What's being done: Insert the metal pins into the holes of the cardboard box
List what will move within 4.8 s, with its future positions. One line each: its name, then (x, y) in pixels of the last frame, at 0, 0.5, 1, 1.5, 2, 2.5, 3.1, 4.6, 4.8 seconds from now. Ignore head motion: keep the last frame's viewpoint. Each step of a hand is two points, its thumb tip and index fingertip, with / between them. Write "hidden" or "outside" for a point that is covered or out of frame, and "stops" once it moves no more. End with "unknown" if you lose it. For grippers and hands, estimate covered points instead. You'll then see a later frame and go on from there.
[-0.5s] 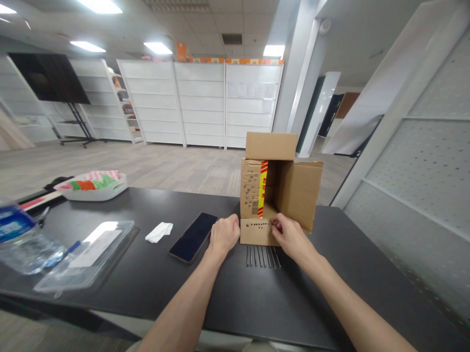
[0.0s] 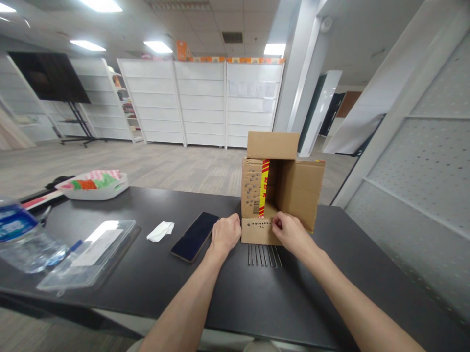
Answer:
thin metal pin: (272, 225) (271, 225) (269, 223) (275, 221) (291, 259) (291, 264) stops
left hand: (235, 221)/(238, 226) (234, 221)/(238, 225) (235, 221)/(238, 225) (234, 221)/(237, 225) (233, 221)/(238, 226) (231, 225)/(236, 231) (230, 232)/(236, 239) (221, 227)/(225, 227) (209, 232)/(203, 223)
right hand: (277, 225)/(275, 227) (276, 225)/(275, 226) (275, 224)/(273, 225) (282, 218)/(280, 223) (302, 263)/(293, 262) (296, 269)/(285, 268) (294, 270)/(282, 269) (296, 266)/(288, 267) (296, 266)/(288, 267)

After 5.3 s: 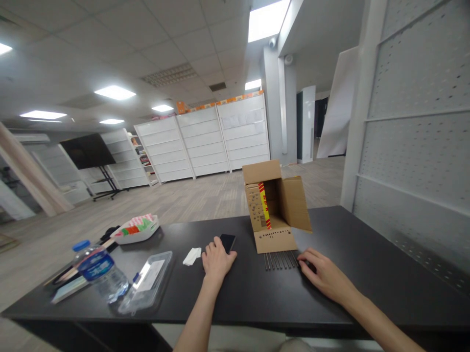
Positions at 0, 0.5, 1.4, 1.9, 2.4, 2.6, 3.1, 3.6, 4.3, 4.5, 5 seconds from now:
left hand: (230, 252)/(220, 244) (229, 245)/(226, 251) (244, 251)/(244, 261) (246, 249)/(246, 257) (254, 220)/(254, 229) (256, 219)/(254, 230) (260, 223)/(258, 235) (261, 223)/(259, 235) (259, 220)/(257, 233) stops
right hand: (302, 261)/(297, 264) (301, 262)/(297, 264) (279, 264)/(274, 260) (269, 270)/(263, 259) (263, 257)/(260, 251) (263, 251)/(261, 248) (263, 263)/(256, 252) (264, 268)/(258, 255) (266, 272)/(260, 259) stops

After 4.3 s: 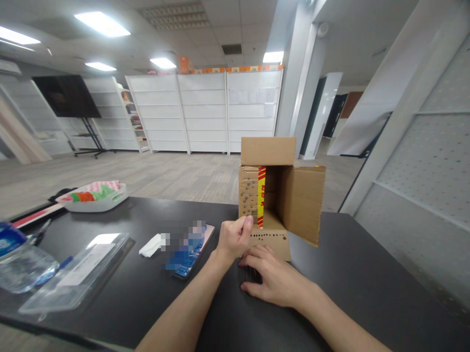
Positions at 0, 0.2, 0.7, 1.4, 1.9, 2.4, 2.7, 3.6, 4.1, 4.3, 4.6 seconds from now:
thin metal pin: hidden hidden hidden hidden (245, 269) (245, 259) (245, 248) (245, 247) stops
right hand: (244, 290)/(240, 270) (247, 288)/(241, 269) (248, 289)/(242, 271) (247, 286)/(244, 273) (245, 280)/(244, 275) (247, 262)/(245, 268) (247, 253)/(245, 259) (247, 252)/(246, 258) (247, 252)/(247, 257) (247, 255)/(247, 258) (248, 252)/(248, 257)

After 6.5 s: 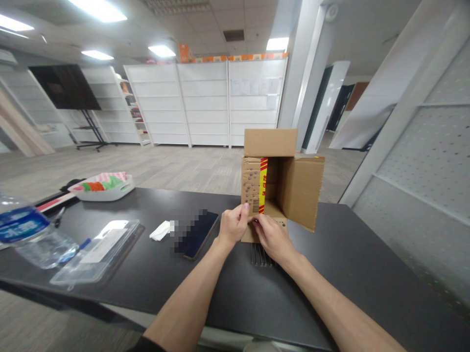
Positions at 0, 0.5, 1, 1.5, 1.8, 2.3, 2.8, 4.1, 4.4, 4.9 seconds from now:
right hand: (256, 224)/(252, 226) (256, 223)/(252, 225) (256, 223)/(252, 226) (254, 226)/(248, 228) (255, 226)/(249, 228) (257, 225)/(251, 227) (254, 225)/(251, 226) (254, 226)/(251, 227) (254, 225)/(254, 229) (254, 234)/(253, 238)

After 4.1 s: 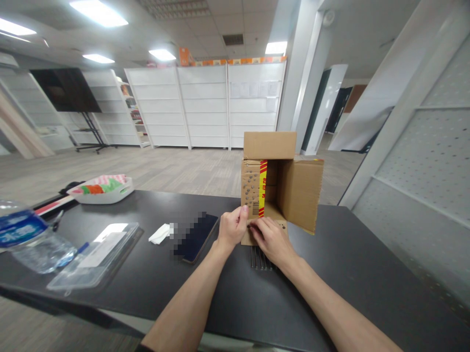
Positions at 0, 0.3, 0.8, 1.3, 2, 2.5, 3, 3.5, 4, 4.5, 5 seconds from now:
thin metal pin: (252, 257) (252, 257) (252, 257) (252, 257) (252, 257) (252, 257) (250, 258) (249, 246) (250, 235) (251, 229) (252, 226)
right hand: (254, 229)/(251, 230) (254, 227)/(254, 232) (254, 237)/(253, 241) (252, 268)/(250, 254) (250, 271)/(247, 257) (253, 271)/(247, 259) (252, 266)/(247, 258) (252, 249)/(246, 251) (253, 239)/(249, 242) (253, 233)/(249, 236) (254, 229)/(250, 231)

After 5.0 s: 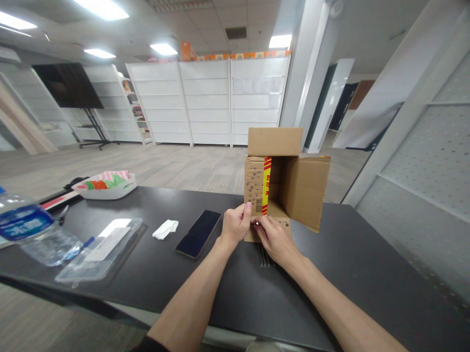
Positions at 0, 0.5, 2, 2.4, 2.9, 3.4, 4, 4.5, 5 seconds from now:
right hand: (258, 226)/(253, 227) (258, 225)/(253, 227) (261, 226)/(258, 227) (258, 227)/(257, 227) (260, 226)/(257, 225) (260, 246)/(254, 246) (260, 252)/(253, 253) (264, 254)/(256, 255) (266, 255)/(258, 257)

